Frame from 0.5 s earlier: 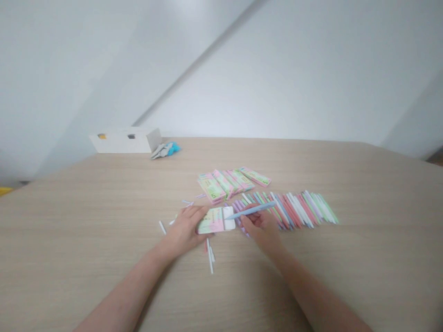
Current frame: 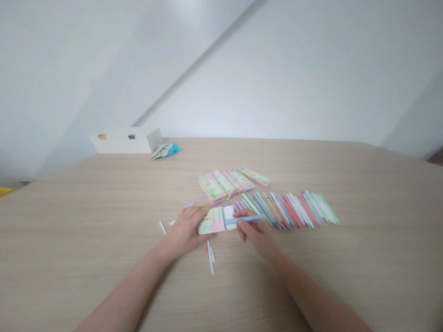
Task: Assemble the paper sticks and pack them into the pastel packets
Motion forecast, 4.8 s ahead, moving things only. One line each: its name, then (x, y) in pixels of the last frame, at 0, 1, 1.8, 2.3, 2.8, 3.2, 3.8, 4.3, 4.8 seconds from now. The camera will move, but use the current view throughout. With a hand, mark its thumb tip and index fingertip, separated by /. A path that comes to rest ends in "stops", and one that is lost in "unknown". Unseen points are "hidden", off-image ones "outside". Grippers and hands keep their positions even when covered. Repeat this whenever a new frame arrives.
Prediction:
light blue pen-like stick: (245, 219) (229, 223) hidden hidden hidden hidden hidden hidden hidden
light blue pen-like stick: hidden hidden hidden hidden hidden hidden (256, 202) (255, 207) (247, 213)
right hand: (238, 220)/(236, 218) (235, 227)/(232, 221) (231, 229)/(225, 227) (264, 206)/(261, 205) (266, 211)/(266, 213) (263, 214)/(263, 215) (253, 211)/(253, 203) (256, 205)/(254, 205) (242, 216)/(242, 211)

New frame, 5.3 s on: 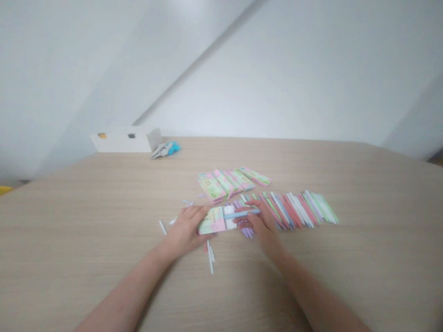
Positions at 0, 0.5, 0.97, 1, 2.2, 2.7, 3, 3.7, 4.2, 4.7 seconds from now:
light blue pen-like stick: (239, 214) (231, 216) (229, 220) (229, 220) hidden hidden hidden hidden hidden hidden
right hand: (248, 210)/(247, 205) (239, 216)/(241, 211) (236, 222)/(230, 217) (236, 223)/(230, 217) unknown

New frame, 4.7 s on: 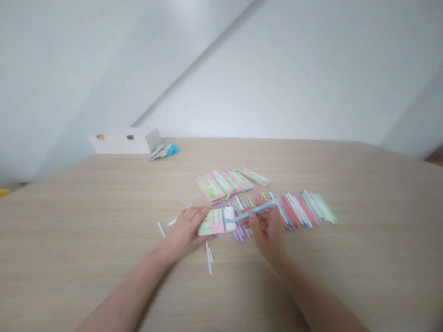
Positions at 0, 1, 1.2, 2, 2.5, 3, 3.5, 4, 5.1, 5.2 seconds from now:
light blue pen-like stick: (253, 211) (246, 215) (247, 213) (238, 215) (231, 215) (230, 219) hidden hidden hidden hidden
right hand: (250, 214)/(253, 211) (242, 219)/(243, 214) (244, 214)/(242, 212) (242, 213)/(242, 212) (244, 211)/(240, 213) (238, 218)/(232, 216) (232, 225)/(227, 223) (237, 219)/(234, 220) (277, 211)/(272, 211) (275, 212)/(270, 211)

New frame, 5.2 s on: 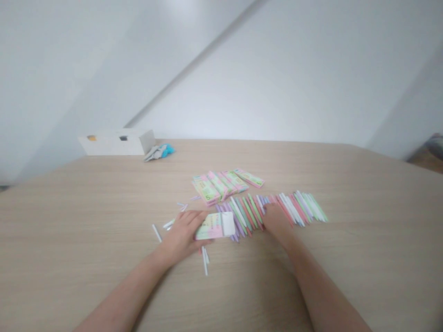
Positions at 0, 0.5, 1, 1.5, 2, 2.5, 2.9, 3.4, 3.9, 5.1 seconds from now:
light blue pen-like stick: hidden hidden hidden (266, 214) (257, 205) (245, 209) (236, 214) (228, 215) (226, 218) hidden
right hand: (269, 212)/(265, 211) (280, 207)/(276, 205) (273, 210)/(273, 212) (267, 212)/(268, 216) (255, 202)/(260, 195) (245, 209)/(247, 206) (238, 214)/(237, 211) (238, 214)/(234, 210) (233, 219)/(233, 217) (264, 205)/(260, 203)

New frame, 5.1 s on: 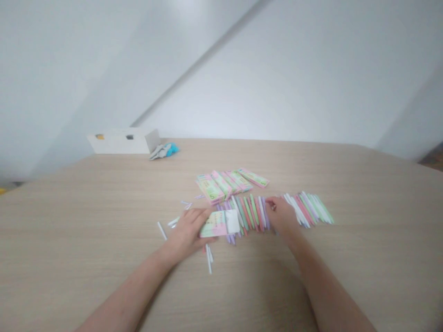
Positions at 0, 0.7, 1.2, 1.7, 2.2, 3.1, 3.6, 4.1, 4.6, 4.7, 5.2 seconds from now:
light blue pen-like stick: (271, 218) (271, 212) (266, 207) (256, 209) (247, 209) (232, 213) (230, 217) hidden hidden hidden hidden
right hand: (268, 205)/(265, 203) (273, 215)/(271, 212) (265, 205)/(266, 200) (257, 208)/(270, 191) (252, 209)/(257, 200) (242, 217)/(238, 211) (236, 221)/(233, 218) (236, 222)/(231, 222) (237, 228)/(225, 221) (240, 226)/(227, 221) (234, 232)/(230, 233)

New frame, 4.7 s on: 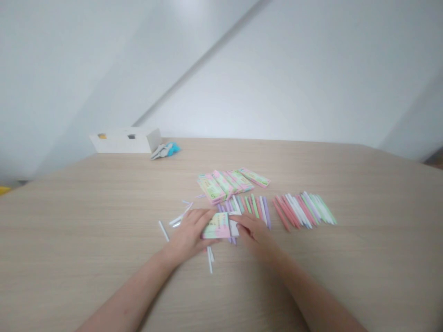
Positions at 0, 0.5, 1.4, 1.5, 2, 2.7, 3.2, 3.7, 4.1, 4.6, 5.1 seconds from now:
right hand: (241, 226)/(229, 221) (235, 232)/(231, 233) (236, 229)/(232, 218) (235, 229)/(231, 217) (235, 231)/(230, 220) (236, 223)/(229, 212) (237, 223)/(229, 208) (232, 228)/(232, 205) (231, 228)/(231, 205) (235, 220)/(227, 216) (230, 224)/(230, 233)

